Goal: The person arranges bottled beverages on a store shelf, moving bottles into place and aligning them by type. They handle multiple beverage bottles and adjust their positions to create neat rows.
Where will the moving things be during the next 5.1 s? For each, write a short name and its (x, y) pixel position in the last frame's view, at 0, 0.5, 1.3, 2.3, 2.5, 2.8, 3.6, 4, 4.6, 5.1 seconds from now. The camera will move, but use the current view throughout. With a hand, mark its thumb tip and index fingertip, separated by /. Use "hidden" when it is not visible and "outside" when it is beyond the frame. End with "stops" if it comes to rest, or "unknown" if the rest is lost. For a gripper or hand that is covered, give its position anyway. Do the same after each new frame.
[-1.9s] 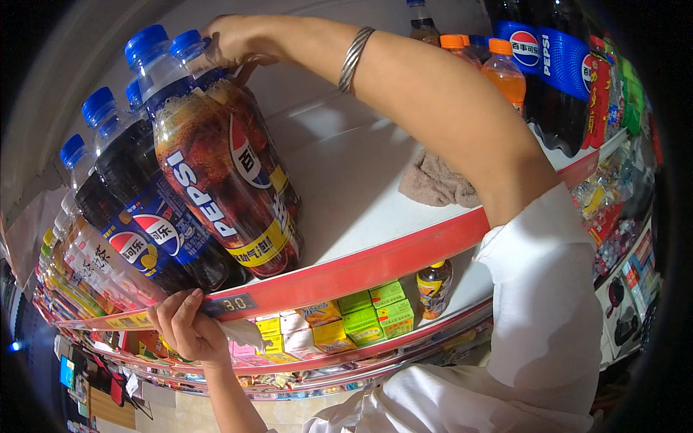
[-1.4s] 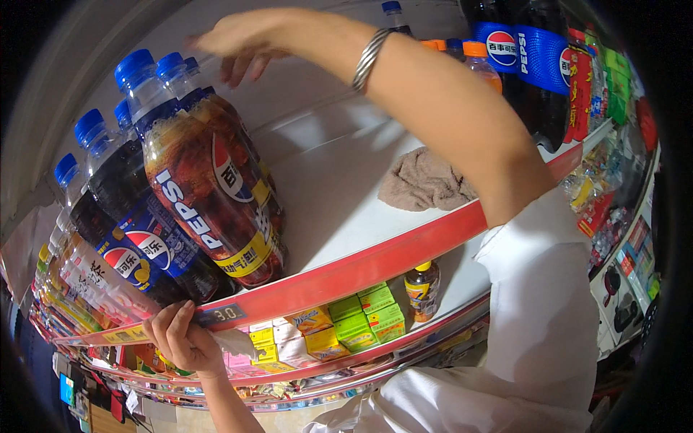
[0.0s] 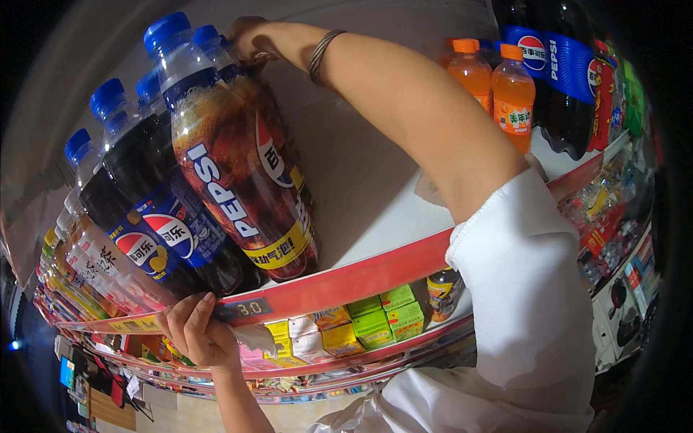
brown cleaning rag: (430, 189) (430, 189) (389, 199) (346, 181) (355, 133) (387, 132) (463, 181) (470, 198) (488, 230) (513, 246)
white wipe: (254, 338) (255, 338) (258, 344) (281, 344) (394, 341) (388, 315) (393, 315) (296, 354) (267, 327) (270, 324)
left hand: (201, 308)/(206, 294) (202, 307)/(210, 290) (218, 303)/(219, 291) (227, 310)/(231, 297) (380, 271)/(385, 247) (385, 250)/(388, 238) (378, 247)/(389, 237) (230, 308)/(236, 293) (200, 284)/(209, 281) (205, 281)/(214, 277)
right hand: (232, 60)/(231, 54) (332, 66)/(330, 64) (348, 204)/(349, 192) (368, 182)/(353, 177) (358, 141)/(350, 133) (397, 136)/(389, 120) (470, 166)/(441, 155) (465, 165)/(446, 159) (459, 168)/(453, 163) (468, 147)/(476, 152)

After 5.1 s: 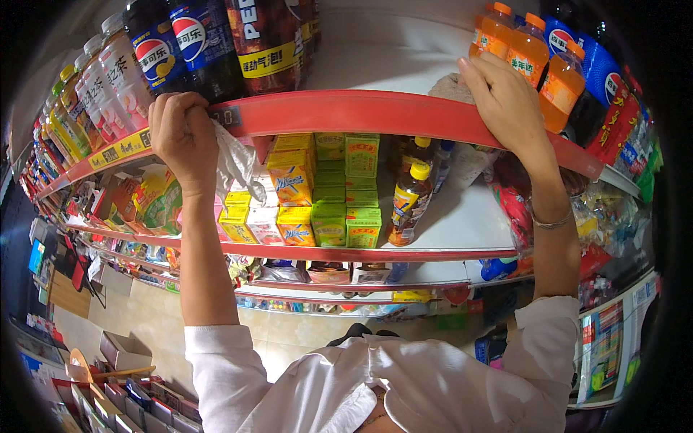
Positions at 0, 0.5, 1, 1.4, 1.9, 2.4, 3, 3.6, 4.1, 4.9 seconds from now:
white wipe: (233, 162) (237, 162) (248, 162) (252, 161) (253, 165) (240, 162) (240, 162) (236, 163) (228, 162) (238, 163)
yellow-capped iced tea bottle: (408, 205) (408, 205) (411, 205) (413, 205) (450, 214) outside (334, 4) (337, 15) (334, 21) (334, 21)
yellow-capped iced tea bottle: (416, 152) (416, 152) (416, 152) (416, 152) (416, 152) (416, 152) (416, 152) (416, 152) (416, 152) (410, 180)
left hand: (192, 106)/(200, 103) (202, 105)/(204, 105) (213, 100)/(213, 100) (215, 97)/(214, 100) (212, 99)/(212, 102) (205, 101)/(206, 102) (201, 106)/(205, 105) (195, 108)/(202, 106) (188, 105)/(196, 100) (197, 106)/(203, 103)
right hand: (461, 64)/(471, 79) (466, 181)/(450, 167) (421, 183)/(425, 167) (424, 174)/(422, 166) (540, 175)/(493, 134) unknown

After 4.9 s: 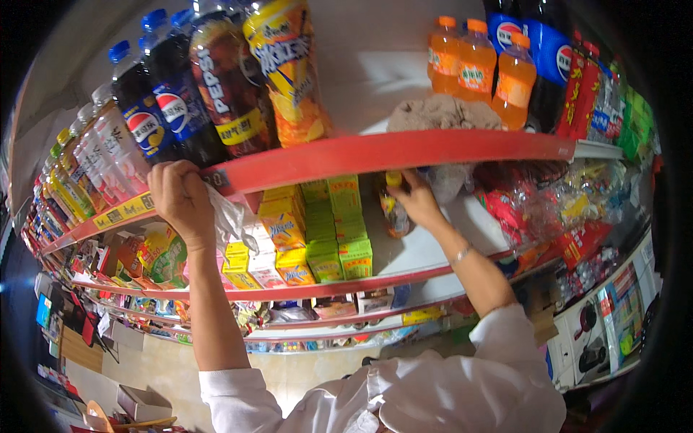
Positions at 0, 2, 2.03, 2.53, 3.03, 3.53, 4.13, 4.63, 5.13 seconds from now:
white wipe: (231, 219) (377, 395) (382, 395) (466, 369) (453, 393) (448, 391) (462, 403) (496, 381) (412, 388)
yellow-capped iced tea bottle: (395, 206) (485, 374) (485, 374) (485, 374) (483, 393) (478, 391) (499, 388) (507, 343) (423, 329)
left hand: (187, 172)/(191, 169) (377, 370)/(377, 369) (386, 371)/(385, 371) (464, 369)/(464, 366) (456, 403)/(455, 401) (452, 401)/(448, 397) (479, 378)/(469, 398) (499, 370)/(486, 357) (395, 375)/(397, 351)
right hand: (390, 189)/(394, 169) outside outside (478, 428)/(482, 427) (479, 400)/(486, 400) (471, 395)/(480, 388) (520, 379)/(525, 369) (552, 321)/(540, 311) (471, 320)/(454, 303)

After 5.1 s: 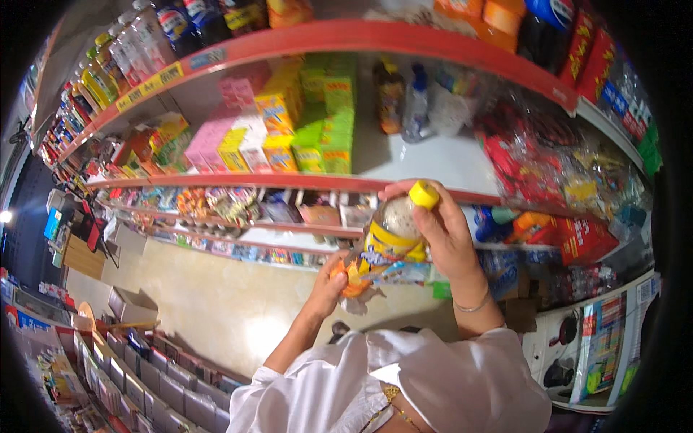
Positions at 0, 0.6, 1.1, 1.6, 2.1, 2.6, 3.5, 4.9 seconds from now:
white wipe: (360, 299) (203, 136) (164, 89) (169, 81) (173, 74) (167, 83) stops
yellow-capped iced tea bottle: (384, 238) outside outside outside outside stops
yellow-capped iced tea bottle: (390, 97) (390, 97) (390, 97) (390, 97) (390, 97) (384, 108) (436, 62) outside
left hand: (343, 274)/(356, 257) (197, 127)/(191, 116) (213, 45)/(208, 54) (214, 48)/(210, 56) (215, 44)/(212, 52) (213, 43)/(212, 49) (209, 52)/(208, 59) (206, 55)/(206, 59)

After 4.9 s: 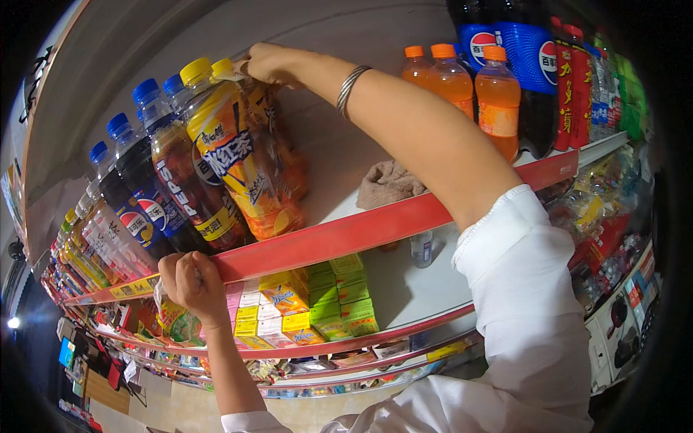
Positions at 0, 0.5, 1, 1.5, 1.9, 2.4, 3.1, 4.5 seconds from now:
brown cleaning rag: (388, 184) (388, 184) (388, 184) (388, 184) (388, 184) (388, 184) (388, 184) (408, 179)
white wipe: (160, 294) (164, 290) (163, 293) (165, 288) (162, 291) (162, 290) (171, 275) (162, 291)
yellow-capped iced tea bottle: (390, 246) (390, 246) (384, 245) (385, 243) (471, 295) (313, 61) (319, 90) (296, 116)
right hand: (228, 66)/(247, 66) outside (385, 246)/(382, 228) (375, 219)/(380, 205) (504, 265)/(478, 238) (279, 7)/(293, 7) (271, 63)/(285, 57) (425, 181)/(410, 176)

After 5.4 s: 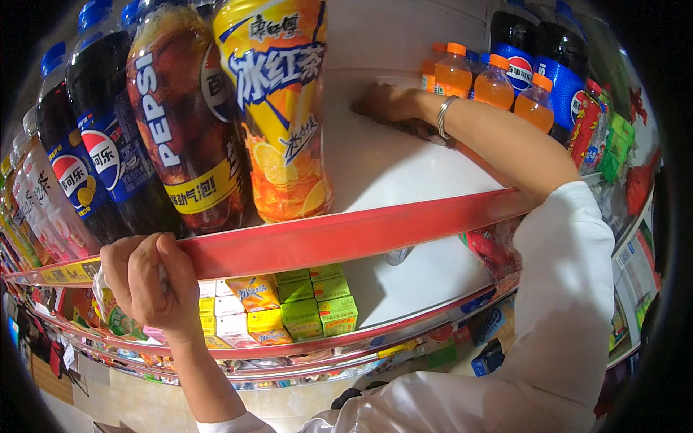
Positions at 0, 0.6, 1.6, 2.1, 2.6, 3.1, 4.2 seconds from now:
brown cleaning rag: (374, 106) (405, 143) (397, 284) (419, 291) stops
small orange soda bottle: (453, 73) (453, 73) (453, 73) (462, 104) (372, 106) (347, 113) (327, 117)
left hand: (157, 233)/(161, 242) (149, 222)/(150, 229) (140, 220)/(141, 227) (152, 224)/(156, 233) (153, 229)/(156, 236) (156, 228)/(158, 235) (147, 228)/(151, 238)
right hand: (366, 116)/(355, 110) (422, 152)/(399, 133) (418, 296)/(399, 297) (459, 56)/(459, 39) (372, 35)/(359, 18) (322, 39)/(321, 30) (528, 77)/(523, 66)

